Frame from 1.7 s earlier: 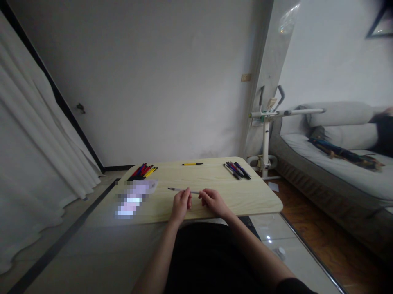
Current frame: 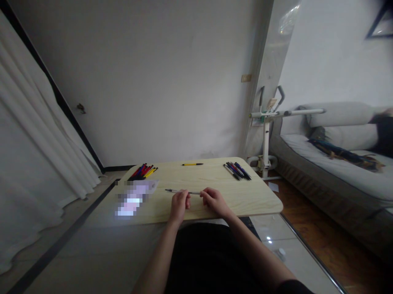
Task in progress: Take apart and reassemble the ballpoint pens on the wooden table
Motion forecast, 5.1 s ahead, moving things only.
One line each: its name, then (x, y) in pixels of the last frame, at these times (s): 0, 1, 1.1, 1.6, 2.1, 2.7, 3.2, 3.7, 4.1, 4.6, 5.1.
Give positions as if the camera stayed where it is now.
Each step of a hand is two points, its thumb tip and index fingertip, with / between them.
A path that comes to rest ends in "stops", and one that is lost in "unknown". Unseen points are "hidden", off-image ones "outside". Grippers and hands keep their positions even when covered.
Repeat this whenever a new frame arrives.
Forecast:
translucent white pen rear barrel: (195, 193) (196, 191) (197, 190) (200, 189) (202, 189) stops
left hand: (187, 191)/(190, 198) (187, 188)/(191, 192) (188, 188)/(191, 191) (190, 186)/(192, 187) (187, 187)/(189, 189) (184, 187)/(186, 189) stops
right hand: (202, 193)/(202, 199) (203, 194)/(202, 192) (203, 194)/(202, 191) (205, 192)/(204, 189) (205, 191)/(205, 189) (206, 190)/(205, 189) stops

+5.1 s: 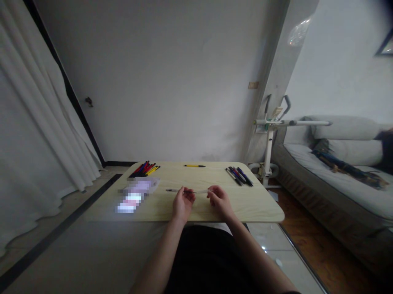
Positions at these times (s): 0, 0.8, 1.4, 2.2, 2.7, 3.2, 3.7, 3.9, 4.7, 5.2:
translucent white pen rear barrel: (205, 192) (215, 192) (214, 191) (210, 188) stops
thin dark pen refill: (189, 192) (187, 193) (188, 193) (189, 193) (189, 193) (190, 193) (194, 193) stops
left hand: (185, 188)/(186, 190) (185, 189)/(186, 190) (185, 189)/(186, 190) (185, 188)/(186, 190) (186, 189)/(186, 190) (186, 189)/(188, 190) (192, 189)/(192, 187) (193, 190)/(192, 189) (194, 190)/(199, 190) (193, 190)/(197, 190)
right hand: (210, 192)/(210, 190) (219, 195)/(217, 193) (215, 192)/(218, 194) (212, 190)/(217, 193) (213, 189)/(217, 192) (199, 197)/(200, 197) (201, 196)/(200, 198) (202, 195)/(201, 197) (205, 193)/(204, 195) (205, 194)/(204, 195)

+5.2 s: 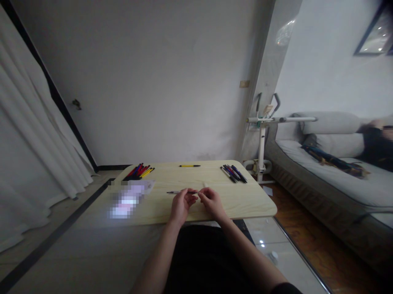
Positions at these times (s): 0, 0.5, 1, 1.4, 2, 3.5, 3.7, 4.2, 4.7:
left hand: (188, 190)/(192, 190) (186, 190)/(190, 190) (183, 190)/(186, 191) (182, 189)/(184, 191) (182, 190)/(183, 191) (183, 190)/(183, 190) (182, 190)/(183, 190) (184, 189)/(185, 191) (187, 190)/(189, 191)
right hand: (200, 194)/(199, 195) (200, 194)/(200, 195) (200, 194)/(200, 195) (201, 193)/(201, 194) (213, 187)/(211, 187) (214, 190)/(214, 191) (215, 189)/(214, 190) (215, 187)/(213, 187) (195, 199)/(195, 196)

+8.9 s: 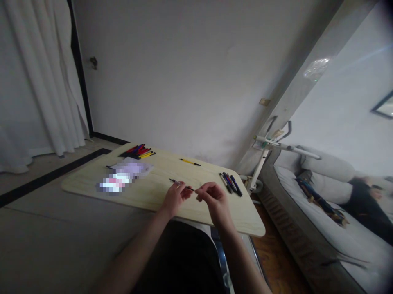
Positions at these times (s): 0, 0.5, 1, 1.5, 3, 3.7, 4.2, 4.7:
thin dark pen refill: (190, 189) (191, 190) (193, 191) (194, 191) (197, 197) (209, 202) (206, 194) (203, 193)
right hand: (199, 193)/(201, 192) (197, 194)/(197, 192) (198, 195)/(197, 196) (200, 195)/(197, 198) (203, 204)/(201, 204) (215, 208)/(213, 208) (211, 199)/(210, 199) (207, 197)/(207, 199)

